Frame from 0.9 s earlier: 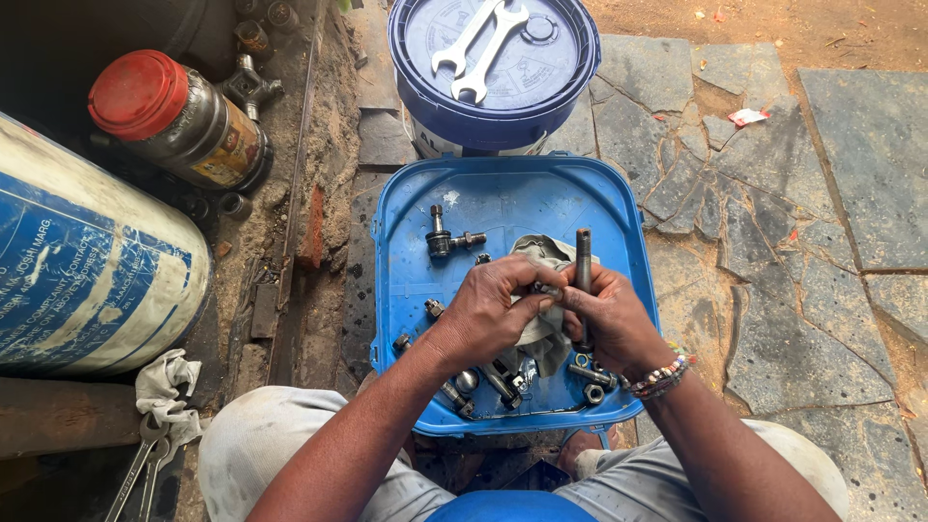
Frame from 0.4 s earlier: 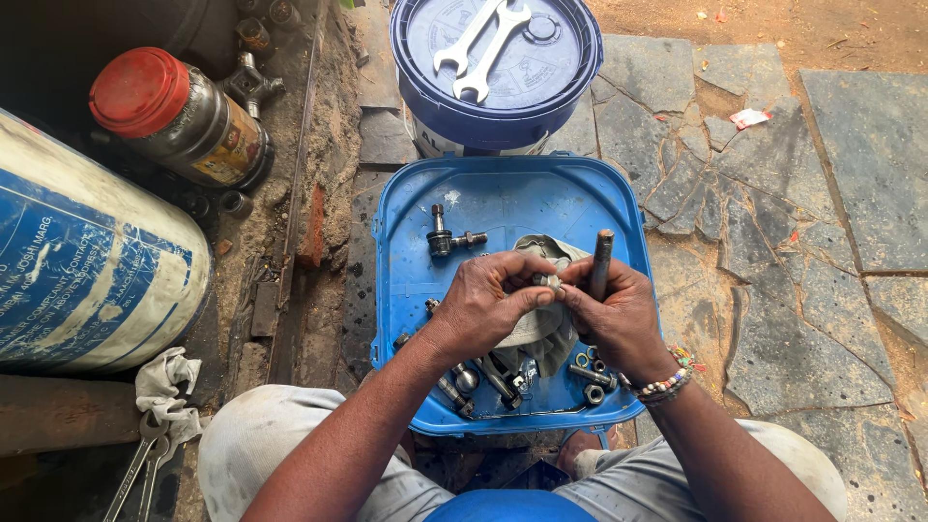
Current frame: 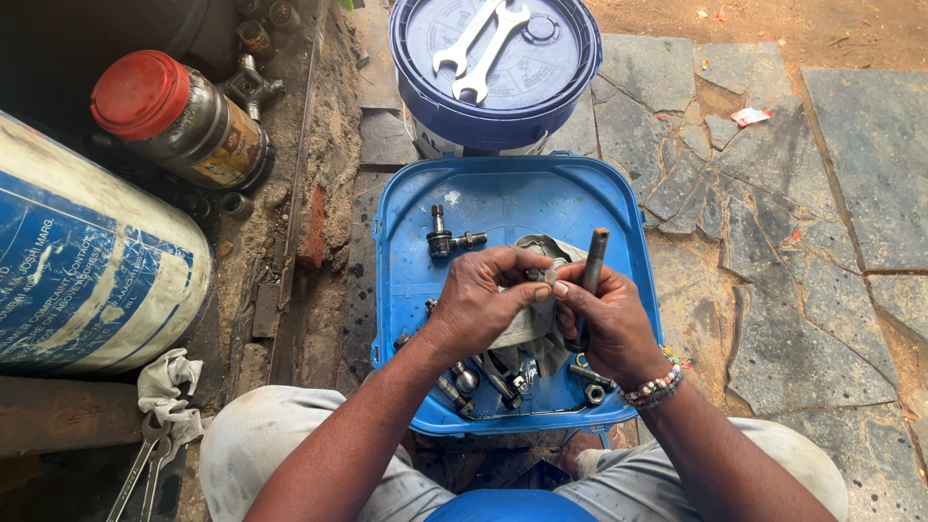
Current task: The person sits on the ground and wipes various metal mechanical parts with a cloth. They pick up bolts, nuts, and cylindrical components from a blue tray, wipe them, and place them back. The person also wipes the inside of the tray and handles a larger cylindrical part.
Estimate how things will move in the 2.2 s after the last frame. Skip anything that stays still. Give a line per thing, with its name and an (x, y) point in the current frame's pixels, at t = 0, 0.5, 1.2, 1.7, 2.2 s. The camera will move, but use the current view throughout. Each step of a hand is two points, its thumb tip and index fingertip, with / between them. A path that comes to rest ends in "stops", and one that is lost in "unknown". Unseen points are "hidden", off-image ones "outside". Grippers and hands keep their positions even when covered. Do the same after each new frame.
dark metal rod: (593, 270) (584, 276) (568, 288) (574, 276) (575, 280)
left hand: (550, 289)/(552, 264) (544, 270)/(542, 268) (541, 292)/(530, 296) (544, 285)/(539, 278) (545, 280)/(535, 285)

